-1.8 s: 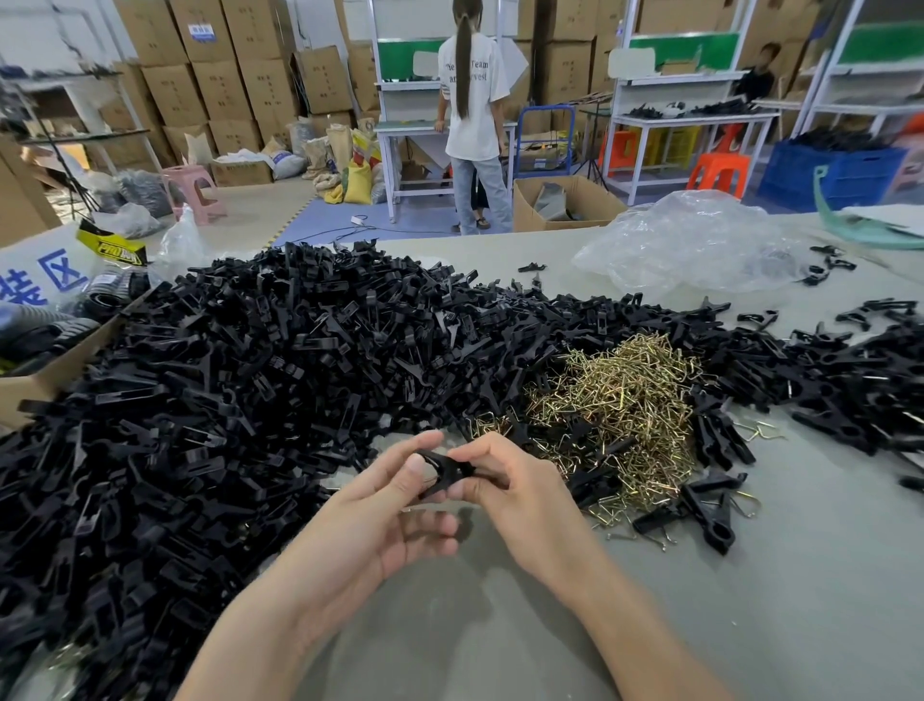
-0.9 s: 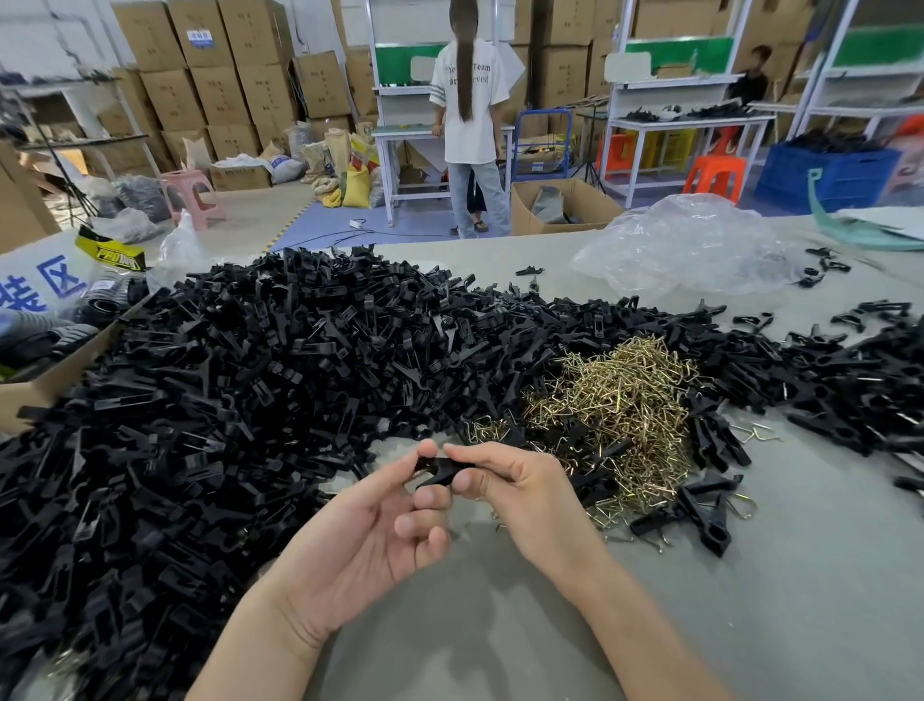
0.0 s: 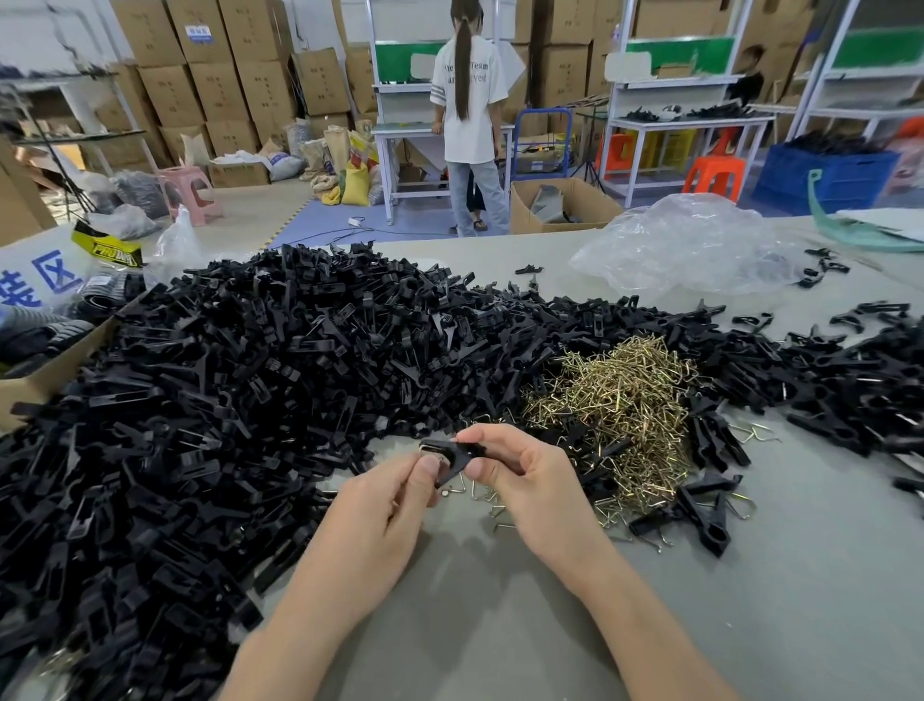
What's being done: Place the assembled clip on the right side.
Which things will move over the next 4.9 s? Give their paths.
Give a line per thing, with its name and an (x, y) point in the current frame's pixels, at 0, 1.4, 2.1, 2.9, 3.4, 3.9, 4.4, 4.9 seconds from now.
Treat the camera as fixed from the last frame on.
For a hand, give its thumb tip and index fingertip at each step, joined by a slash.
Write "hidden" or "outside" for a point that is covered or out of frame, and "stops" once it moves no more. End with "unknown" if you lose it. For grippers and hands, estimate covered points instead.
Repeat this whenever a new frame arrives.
black plastic clip: (453, 457) (458, 456) (451, 472) (458, 478) (460, 479) (460, 484) (463, 483) (461, 474)
left hand: (428, 455)/(442, 497) (440, 463)/(468, 474) (442, 454)/(470, 433) (443, 465)/(463, 465) (455, 466)/(469, 468) (461, 473)/(489, 460) (445, 473)/(460, 468) (439, 454)/(458, 448)
right hand: (463, 464)/(452, 438) (467, 469)/(459, 440) (463, 483)/(456, 454) (468, 489)/(468, 461) (469, 484)/(465, 457) (473, 487)/(465, 461) (475, 487)/(463, 460) (477, 471)/(460, 456)

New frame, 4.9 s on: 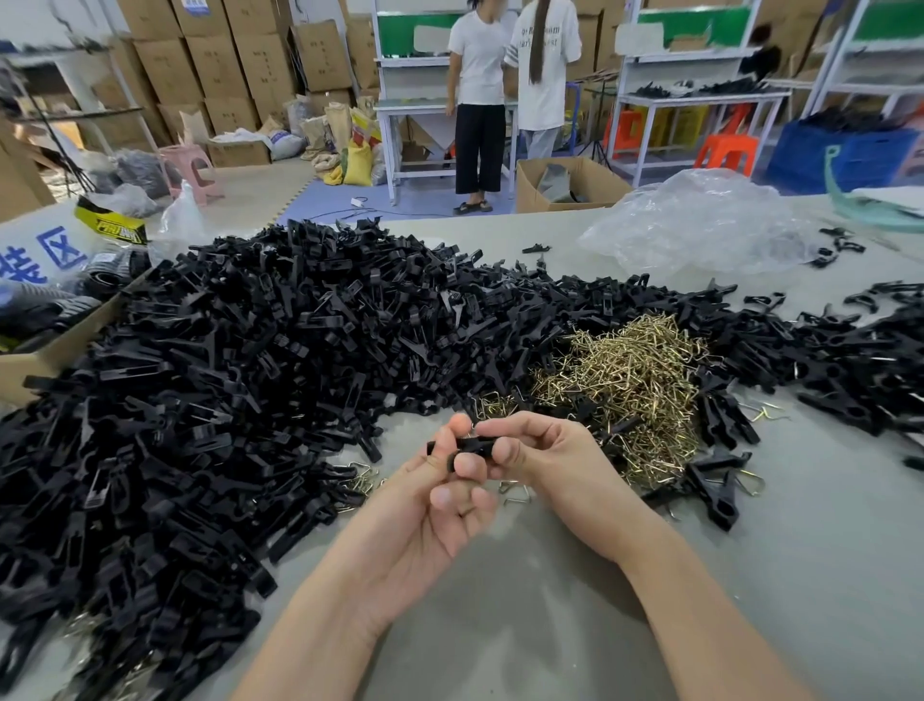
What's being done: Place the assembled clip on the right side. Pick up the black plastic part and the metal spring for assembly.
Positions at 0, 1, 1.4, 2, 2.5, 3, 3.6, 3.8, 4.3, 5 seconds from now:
black plastic clip: (474, 447) (494, 428) (802, 356) hidden hidden hidden hidden hidden hidden hidden
black plastic clip: hidden hidden hidden hidden hidden hidden hidden (375, 412) (439, 416) (448, 408)
left hand: (452, 428)/(472, 421) (489, 460)/(486, 421) (703, 441)/(671, 376) (477, 489)/(449, 437) (364, 453)/(331, 448) (299, 390)/(312, 442) (293, 391)/(289, 401) (386, 404)/(395, 404) (364, 386)/(384, 382) (421, 423)/(431, 388)
right hand: (490, 444)/(473, 430) (513, 429)/(498, 395) (825, 374)/(825, 353) (693, 396)/(685, 360) (470, 432)/(445, 404) (453, 433)/(421, 409) (425, 455)/(399, 413) (416, 447)/(389, 413) (431, 432)/(419, 409) (448, 427)/(434, 397)

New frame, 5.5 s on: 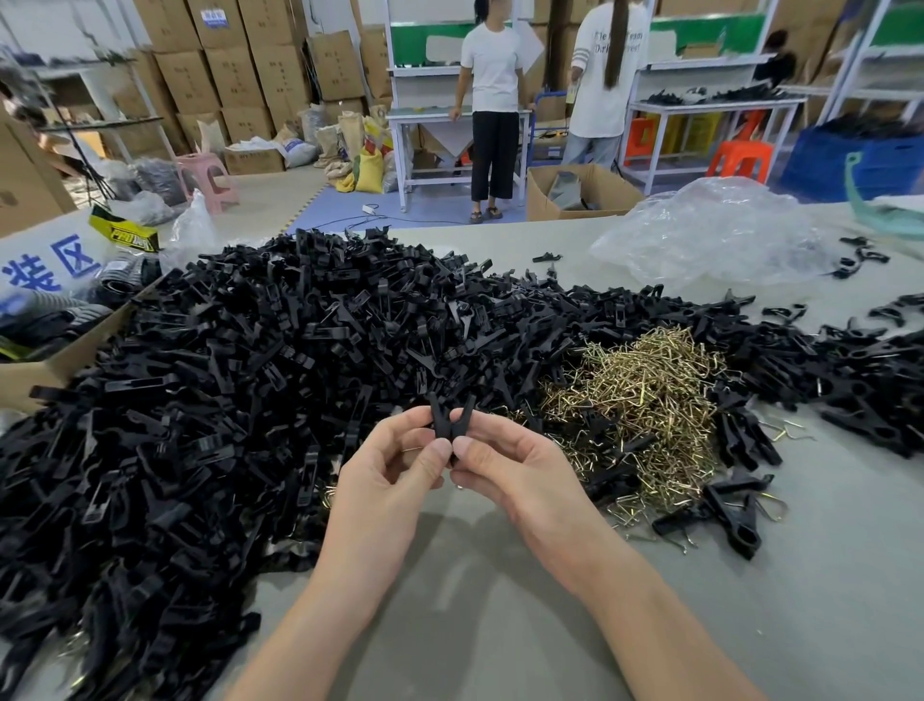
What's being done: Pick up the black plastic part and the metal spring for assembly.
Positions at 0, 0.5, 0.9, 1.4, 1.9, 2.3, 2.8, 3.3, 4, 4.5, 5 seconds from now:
black plastic clip: (452, 426) (453, 427) (459, 430) (512, 384) (659, 357) (613, 358) (486, 419) (481, 429) (481, 441) (482, 444) (481, 452)
brass wire spring: hidden hidden hidden hidden hidden (524, 500) (452, 438) (455, 438) (458, 449) (471, 452) hidden
left hand: (443, 445)/(441, 413) (445, 447)/(445, 414) (437, 441)/(450, 432) (476, 481)/(484, 437) (542, 459)/(524, 422) (524, 483)/(523, 488) (437, 436)/(449, 420) (440, 435)/(453, 422) (451, 439)/(455, 443) (473, 448)/(496, 431) (481, 450)/(501, 430)
right hand: (453, 439)/(441, 410) (456, 440)/(444, 413) (462, 446)/(451, 423) (518, 406)/(511, 389) (671, 359)/(638, 350) (622, 365)/(590, 351) (494, 431)/(490, 394) (492, 442)/(484, 411) (489, 454)/(478, 422) (496, 455)/(483, 427) (494, 459)/(480, 432)

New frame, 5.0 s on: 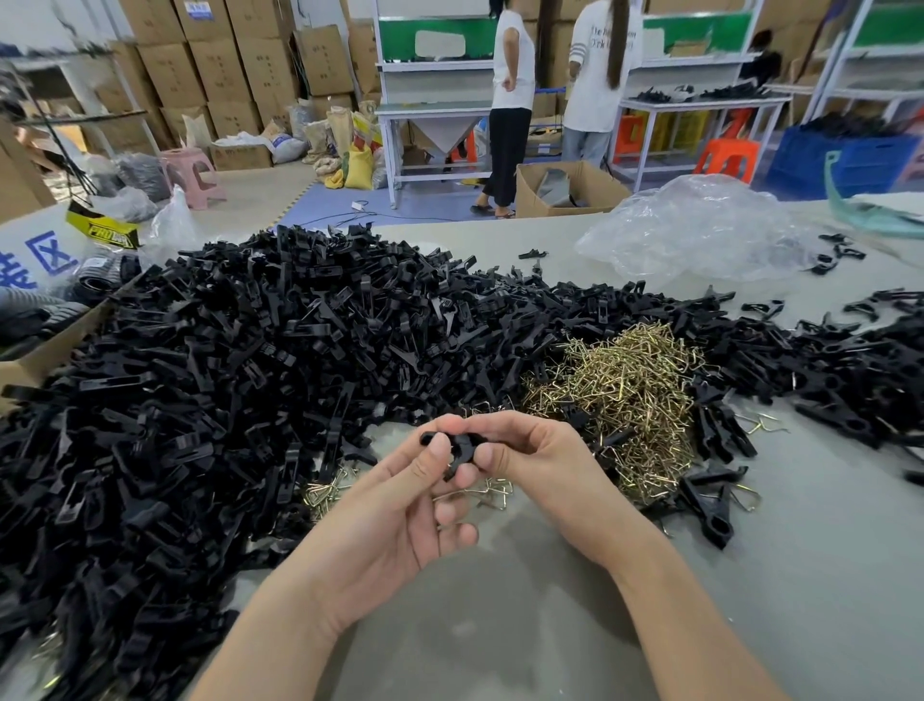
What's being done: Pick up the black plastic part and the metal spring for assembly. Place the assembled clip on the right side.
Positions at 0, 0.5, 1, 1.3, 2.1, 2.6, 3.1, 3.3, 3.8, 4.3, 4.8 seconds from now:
black plastic clip: (459, 447) (455, 449) (459, 456) (460, 460) (456, 434) outside hidden hidden hidden hidden hidden
left hand: (457, 444)/(478, 425) (433, 433)/(474, 418) (445, 438)/(468, 434) (443, 441)/(467, 441) (413, 410)/(473, 418) (426, 428)/(460, 428) (402, 443)/(420, 429) (363, 450)/(330, 420) (351, 442)/(351, 420) (396, 420)/(396, 392) (353, 435)/(377, 407)
right hand: (474, 454)/(460, 427) (470, 457)/(455, 428) (468, 457)/(454, 428) (469, 467)/(457, 440) (481, 432)/(464, 415) outside/(848, 290) (467, 432)/(450, 401) (449, 432)/(424, 412) (459, 424)/(436, 410) (399, 449)/(400, 407) (419, 448)/(419, 404)

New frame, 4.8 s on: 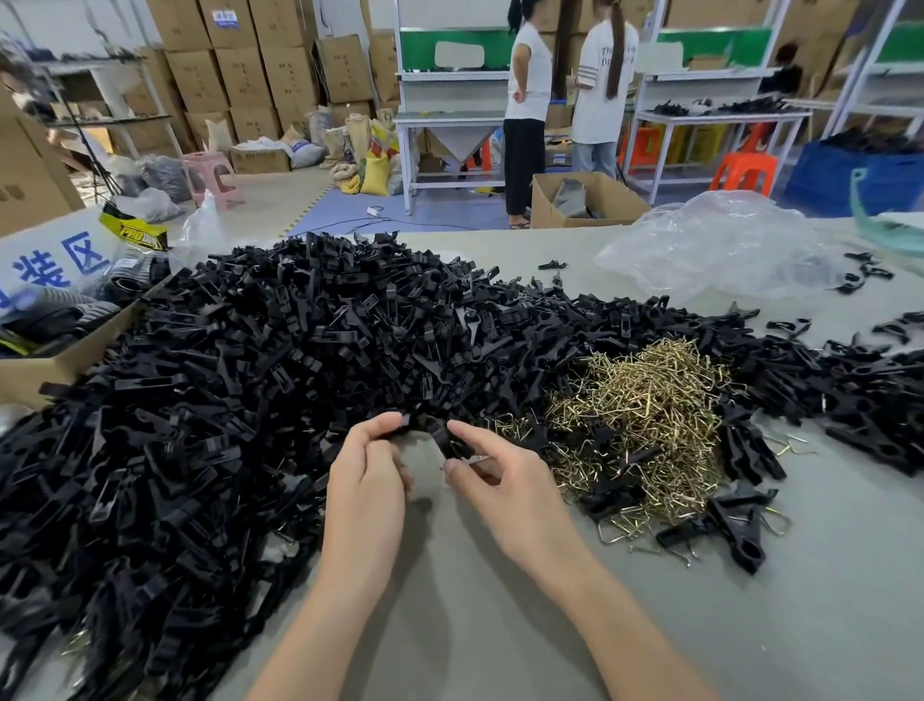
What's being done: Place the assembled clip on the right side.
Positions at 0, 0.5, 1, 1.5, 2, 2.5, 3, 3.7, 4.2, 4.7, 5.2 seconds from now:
black plastic clip: (437, 432) (458, 437) (470, 429) (455, 428) (456, 432) (463, 440) (575, 392) (536, 404) (514, 420) (506, 427) (474, 435)
brass wire spring: hidden hidden hidden hidden hidden hidden hidden (468, 489) (503, 462) (503, 463) (486, 482)
left hand: (379, 443)/(403, 416) (367, 415)/(374, 413) (403, 439)/(395, 389) (440, 441)/(443, 409) (443, 439)/(445, 422) (439, 445)/(457, 427) (484, 479)/(485, 452) (493, 479)/(490, 483) (489, 454)/(476, 436) (482, 450)/(478, 428) (458, 435)/(470, 425)
right hand: (444, 459)/(444, 415) (463, 456)/(441, 436) (471, 435)/(451, 414) (463, 445)/(460, 406) (462, 447)/(459, 405) (467, 438)/(466, 416) (589, 392)/(573, 375) (548, 401)/(525, 383) (528, 407)/(497, 388) (518, 414)/(486, 398) (485, 432)/(457, 418)

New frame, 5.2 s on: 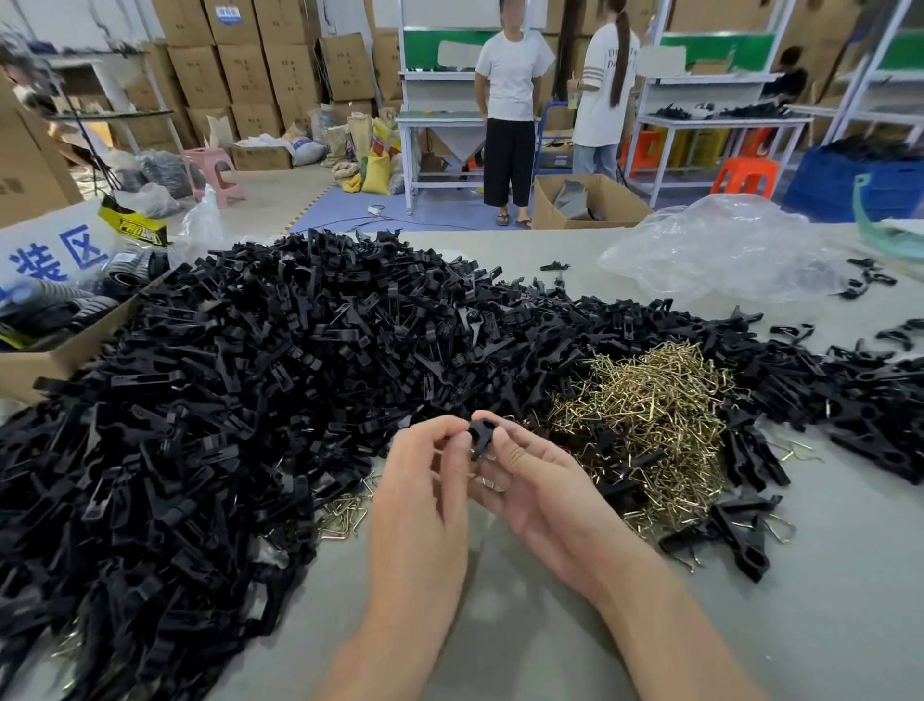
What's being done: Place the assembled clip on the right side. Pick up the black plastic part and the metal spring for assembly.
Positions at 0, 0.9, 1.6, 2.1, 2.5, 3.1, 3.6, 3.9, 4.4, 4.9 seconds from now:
black plastic clip: (478, 437) (423, 457) (428, 458) (448, 445) (820, 309) hidden hidden hidden hidden hidden
black plastic clip half: hidden hidden hidden hidden hidden hidden hidden hidden (499, 450) (518, 445)
black plastic clip half: hidden hidden hidden hidden hidden hidden hidden hidden (444, 467) (471, 433)
left hand: (462, 436)/(474, 426) (450, 459)/(459, 399) (439, 428)/(449, 483) (421, 432)/(429, 384) (415, 425)/(451, 426) (397, 453)/(393, 424) (379, 465)/(369, 454) (418, 444)/(414, 433) (430, 423)/(460, 435) (471, 448)/(461, 418)
right hand: (489, 434)/(460, 419) (432, 489)/(410, 497) (433, 484)/(408, 485) (436, 463)/(416, 473) (796, 320)/(771, 329) (513, 426)/(508, 392) (497, 454)/(476, 422) (481, 447)/(472, 411) (512, 418)/(494, 442) (523, 415)/(483, 426)

